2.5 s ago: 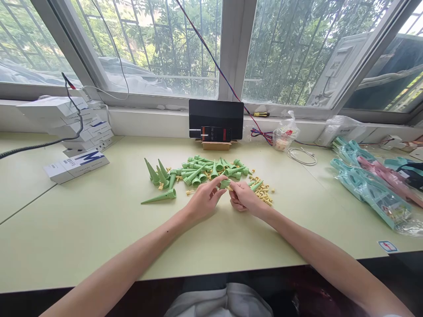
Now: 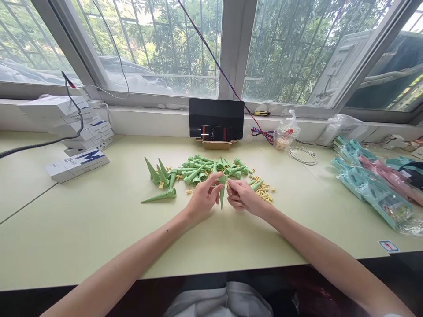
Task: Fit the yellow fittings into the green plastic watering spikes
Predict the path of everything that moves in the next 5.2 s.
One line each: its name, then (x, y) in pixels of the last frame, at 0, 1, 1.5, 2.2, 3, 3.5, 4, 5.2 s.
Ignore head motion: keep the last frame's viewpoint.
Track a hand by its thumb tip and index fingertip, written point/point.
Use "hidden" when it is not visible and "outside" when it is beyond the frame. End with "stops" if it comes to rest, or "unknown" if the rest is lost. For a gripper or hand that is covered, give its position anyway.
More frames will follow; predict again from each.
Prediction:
green plastic watering spike: (222, 192) (223, 192) (223, 193) (222, 194) (219, 196) (222, 197) (219, 201) (217, 202)
small yellow fitting: hidden hidden (226, 187) (225, 185) (223, 182) (223, 183) (217, 198) (217, 198)
left hand: (223, 185)/(226, 178) (225, 184)/(224, 178) (224, 184)/(222, 181) (225, 184)/(222, 180) (226, 183)/(226, 179) (226, 184)/(227, 179) (220, 187)/(224, 183) (202, 180)/(203, 182)

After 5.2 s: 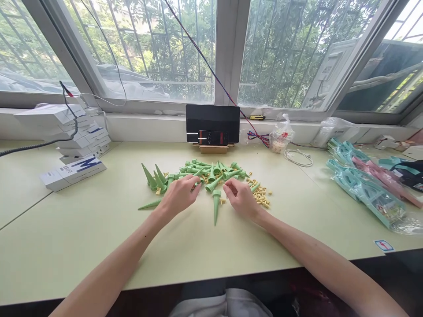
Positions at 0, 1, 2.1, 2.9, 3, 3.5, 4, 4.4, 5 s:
small yellow fitting: hidden (190, 195) (208, 186) (215, 191) (215, 191) (215, 192) (216, 191) stops
left hand: (200, 185)/(201, 187) (190, 198)/(189, 201) (207, 189)/(211, 186) (214, 194)/(217, 194) stops
right hand: (225, 186)/(226, 192) (223, 191)/(222, 193) (219, 193)/(216, 194) (219, 195)/(217, 193) (219, 195)/(217, 193) (217, 196)/(216, 194) (217, 195)/(217, 193) (219, 193)/(218, 194) (220, 191)/(220, 193)

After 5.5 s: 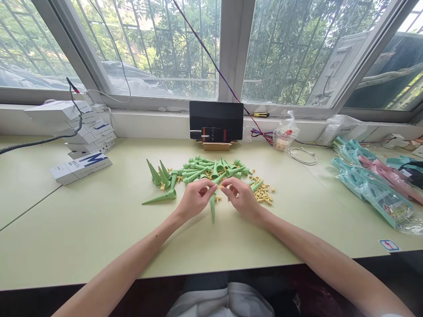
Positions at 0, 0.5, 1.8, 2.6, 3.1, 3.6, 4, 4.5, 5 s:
green plastic watering spike: (212, 204) (212, 204) (212, 204) (212, 204) (211, 206) (209, 199) stops
left hand: (217, 187)/(218, 192) (216, 185)/(215, 191) (218, 186)/(216, 191) (215, 190)/(212, 191) (215, 192)/(213, 193) (214, 183)/(211, 184) (213, 181)/(210, 181) (214, 182)/(211, 182) (219, 189)/(213, 181)

